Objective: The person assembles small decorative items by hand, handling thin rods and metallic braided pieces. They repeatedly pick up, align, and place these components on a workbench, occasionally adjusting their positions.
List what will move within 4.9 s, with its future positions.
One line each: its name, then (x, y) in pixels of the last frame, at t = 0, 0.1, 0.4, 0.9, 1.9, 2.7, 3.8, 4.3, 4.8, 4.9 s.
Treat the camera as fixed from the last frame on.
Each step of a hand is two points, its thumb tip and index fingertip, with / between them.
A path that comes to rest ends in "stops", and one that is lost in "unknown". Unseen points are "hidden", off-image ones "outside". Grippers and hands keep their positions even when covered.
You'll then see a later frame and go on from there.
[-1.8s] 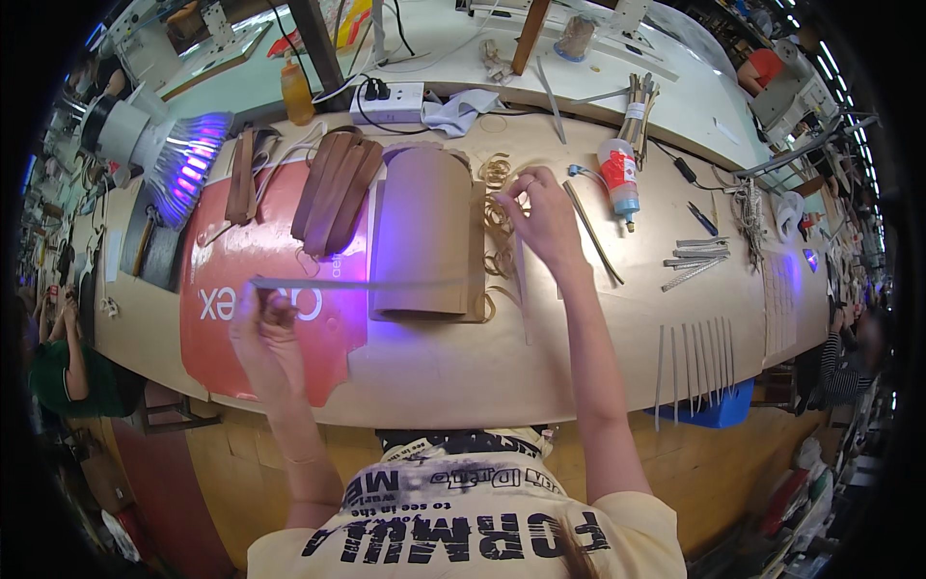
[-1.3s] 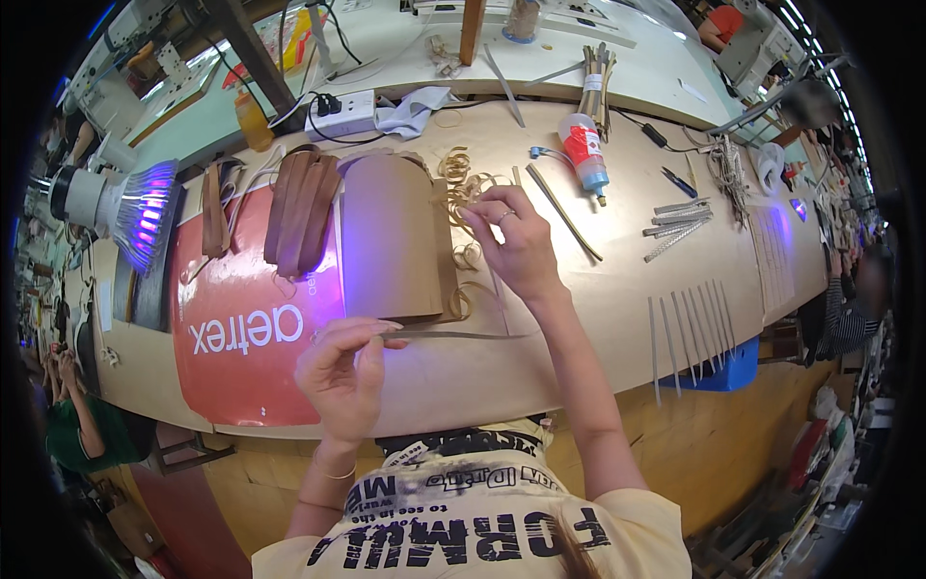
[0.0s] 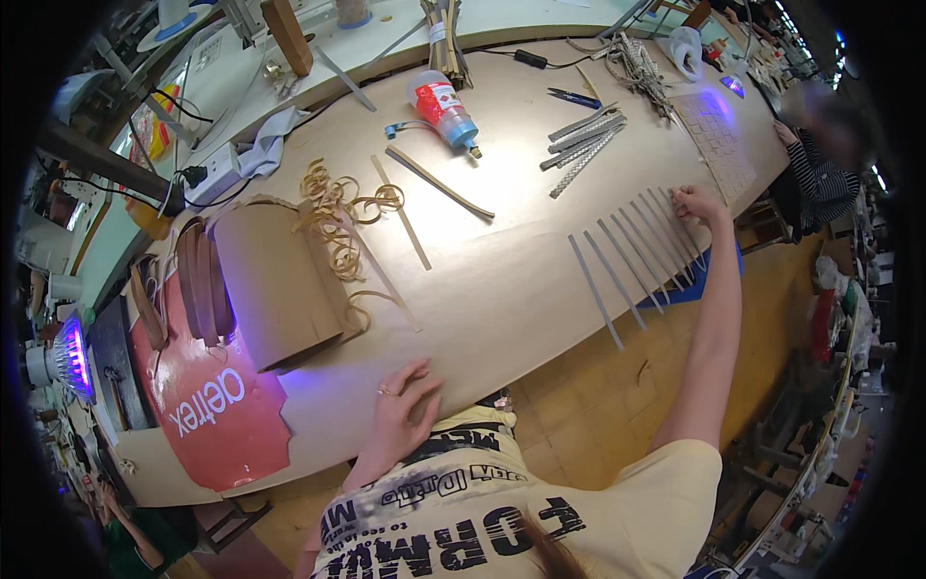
thin grey strip: (689, 229) (688, 229) (686, 217) (692, 207) (684, 219) stops
grey strip with tan backing: (438, 187) (438, 187) (438, 187) (438, 187) (437, 197) (318, 297) (444, 211) (444, 211) (432, 224) (439, 233)
grey strip with tan backing: (441, 184) (441, 184) (441, 184) (441, 184) (440, 196) (322, 274) (479, 193) stops
tan-backed thin strip: (382, 272) (382, 272) (382, 272) (382, 272) (382, 272) (382, 272) (382, 272) (414, 246) (465, 205) (465, 205)
bunch of curled tan paper ribbons: (340, 217) (340, 217) (340, 217) (340, 217) (340, 217) (340, 217) (340, 217) (340, 198) (349, 203) (349, 202)
left hand: (440, 401)/(440, 383) (438, 398)/(438, 382) (438, 399)/(437, 382) (440, 399)/(438, 381) (434, 389)/(434, 371) (339, 300)/(350, 271) (392, 317)/(395, 282) (377, 245)/(389, 195) (354, 227)/(376, 195) (349, 224)/(366, 198)
right hand: (672, 190)/(675, 203) (671, 187)/(676, 202) (661, 178)/(673, 195) (670, 188)/(700, 205) (484, 225)/(481, 243) (416, 333)/(421, 333) (426, 264)/(442, 245) (452, 269)/(460, 272) (439, 248)/(455, 246) (454, 255)/(468, 256)

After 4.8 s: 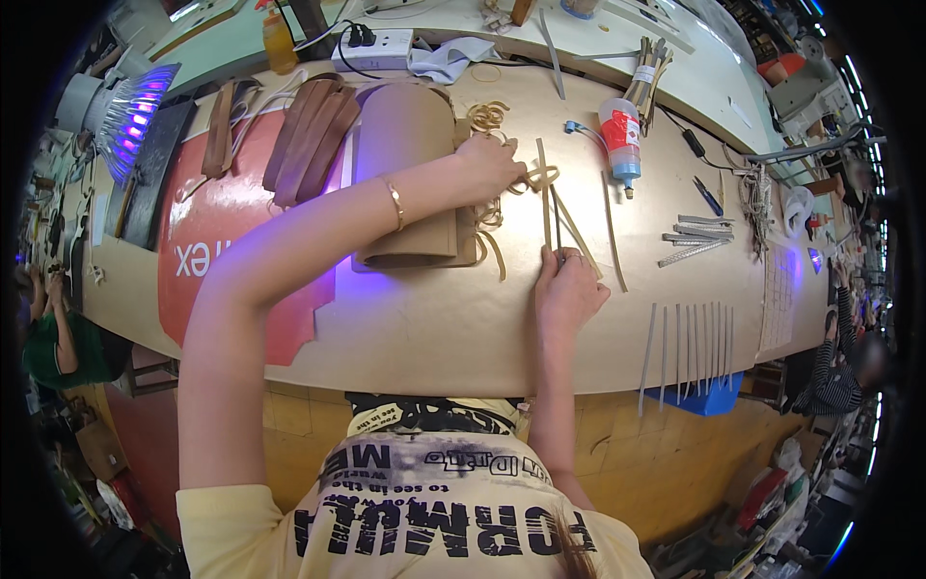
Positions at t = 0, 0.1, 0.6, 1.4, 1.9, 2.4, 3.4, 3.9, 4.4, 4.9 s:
grey strip with tan backing: (557, 229) (558, 240) (590, 254) (404, 230) (392, 225) (396, 217) (365, 248) (401, 236) (592, 224) (592, 224)
tan-backed thin strip: (546, 198) (544, 209) (588, 222) stops
left hand: (483, 186)/(517, 171) (480, 180)/(506, 168) (482, 163)/(502, 141) (362, 201)/(383, 194) (312, 196)/(326, 185) (294, 192)/(322, 173) (269, 205)/(285, 187) (298, 203)/(304, 190) (506, 314)/(523, 283) (499, 363)/(512, 337)
right hand: (548, 252)/(559, 258) (556, 265)/(564, 273) (585, 274)/(589, 283) (459, 285)/(459, 287) (486, 275)/(487, 284) (503, 259)/(496, 240) (463, 287)/(462, 277) (503, 279)/(504, 275) (620, 276)/(624, 288) (615, 182)/(624, 191)

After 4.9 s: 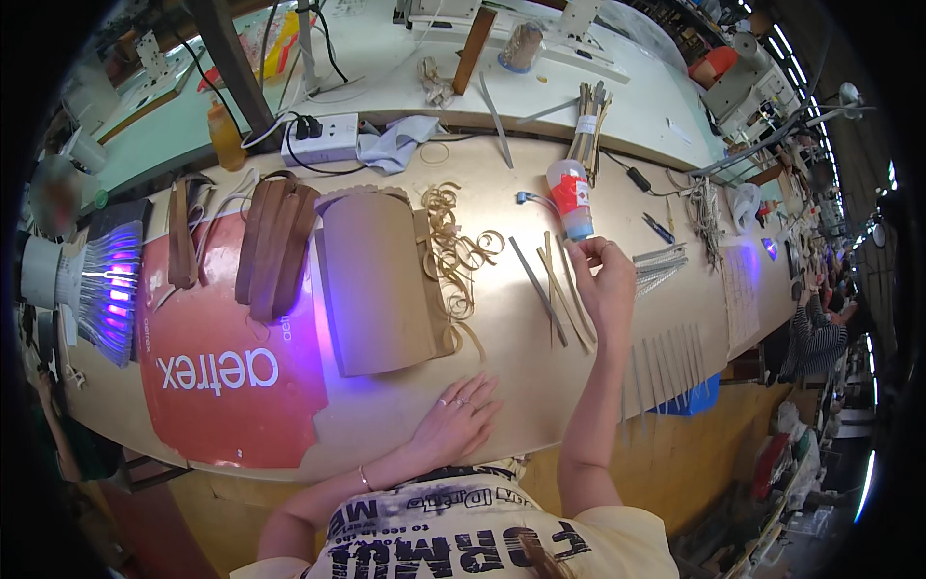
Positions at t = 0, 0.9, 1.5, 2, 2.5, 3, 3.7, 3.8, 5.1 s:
grey strip with tan backing: (573, 287) (409, 341) (293, 371) (311, 347) (327, 346) (330, 343) (340, 322) (341, 321) (478, 420)
tan backing paper ribbon: hidden hidden hidden hidden hidden hidden (533, 324) (557, 338) (508, 306)
left hand: (488, 428)/(496, 403) (363, 343)/(361, 310) (296, 412)/(280, 394) (323, 399)/(312, 377) (333, 394)/(320, 370) (338, 387)/(325, 363) (183, 272)/(203, 235) (181, 266)/(200, 230) (419, 400)/(432, 393)
right hand: (571, 248)/(579, 251) (437, 368)/(438, 372) (319, 423)/(311, 413) (347, 394)/(342, 383) (354, 384)/(352, 374) (355, 380)/(354, 368) (605, 370)/(586, 362) (631, 370)/(621, 370) (476, 352)/(472, 355)

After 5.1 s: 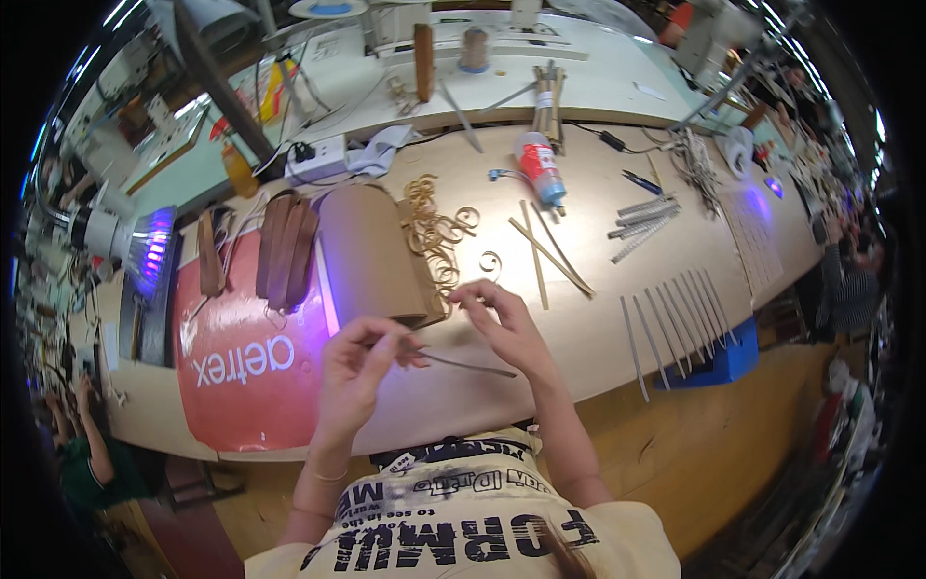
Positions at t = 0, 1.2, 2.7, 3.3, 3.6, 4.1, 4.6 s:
grey strip with tan backing: (456, 362) (590, 271) stops
bunch of curled tan paper ribbons: (434, 234) (434, 234) (439, 270) (397, 271) (351, 269) (378, 228) (386, 232)
left hand: (391, 335)/(405, 332) (462, 372)/(465, 357) (416, 212)/(455, 204) (317, 250)/(386, 189) (317, 220)/(386, 166) (349, 222)/(374, 174) (322, 268)/(334, 131)
right hand: (453, 303)/(454, 311) (533, 264)/(561, 227) (432, 294)/(422, 248) (402, 207)/(404, 161) (346, 298)/(380, 206) (366, 237)/(410, 142) (380, 222)/(388, 138)

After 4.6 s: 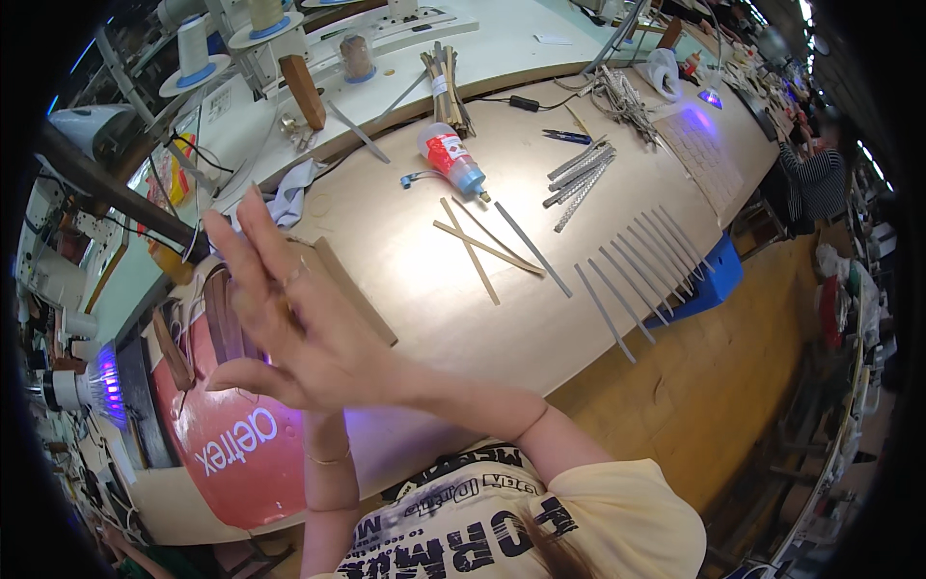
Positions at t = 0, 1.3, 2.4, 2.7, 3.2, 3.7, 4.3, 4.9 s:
grey strip with tan backing: (493, 237) (493, 237) (436, 240) (387, 223) (393, 192) stops
tan-backed thin strip: (489, 249) (489, 249) (451, 254) (397, 230) (391, 188) stops
tan-backed thin strip: (470, 250) (470, 250) (433, 228) (383, 218) (400, 215) stops
bunch of curled tan paper ribbons: (287, 307) (329, 209) stops
bunch of metallic braided strips: hidden hidden hidden hidden hidden (636, 109) (628, 103) (619, 95)
left hand: (218, 391)/(207, 223) (436, 371)/(406, 335) (429, 396)/(421, 375) (436, 406)/(430, 384) (439, 393)/(433, 364) (420, 383)/(394, 353) (419, 395)/(397, 365) (423, 395)/(400, 366)
right hand: (266, 311)/(251, 214) (336, 203)/(341, 168) (432, 251)/(458, 229) (391, 230)/(391, 215) (497, 129)/(504, 121) (638, 120)/(646, 121) (626, 94)/(643, 100) (620, 108)/(631, 105)

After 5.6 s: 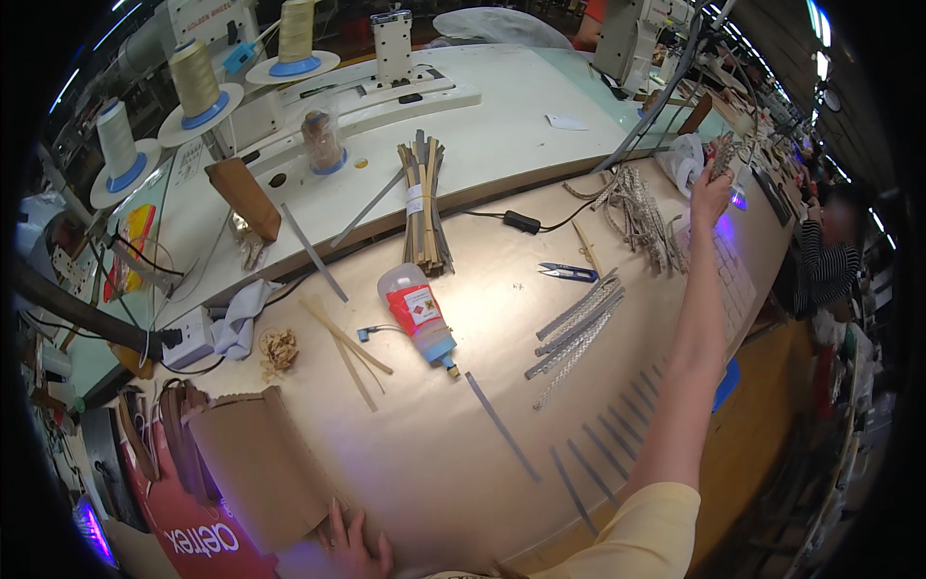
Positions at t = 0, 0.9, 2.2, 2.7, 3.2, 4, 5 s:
grey strip with tan backing: (502, 427) (502, 427) (502, 427) (502, 427) (502, 427) (506, 394) hidden
glue bottle with red label: (418, 314) (418, 314) (369, 339) (156, 560) (137, 543) hidden hidden
bunch of metallic braided strips: (721, 159) (405, 373) (376, 394) (376, 394) (376, 394) (376, 394) (388, 358)
left hand: (378, 535)/(360, 510) (389, 524)/(350, 495) (387, 559)/(364, 524) (156, 557)/(159, 557) (135, 552)/(131, 538) (190, 574)/(166, 576) (438, 430)/(403, 382)
right hand: (703, 161)/(714, 170) (411, 390)/(427, 378) (381, 365)/(413, 316) outside/(278, 551) (480, 486)/(482, 452) (506, 403)/(528, 392) (449, 374)/(454, 373)

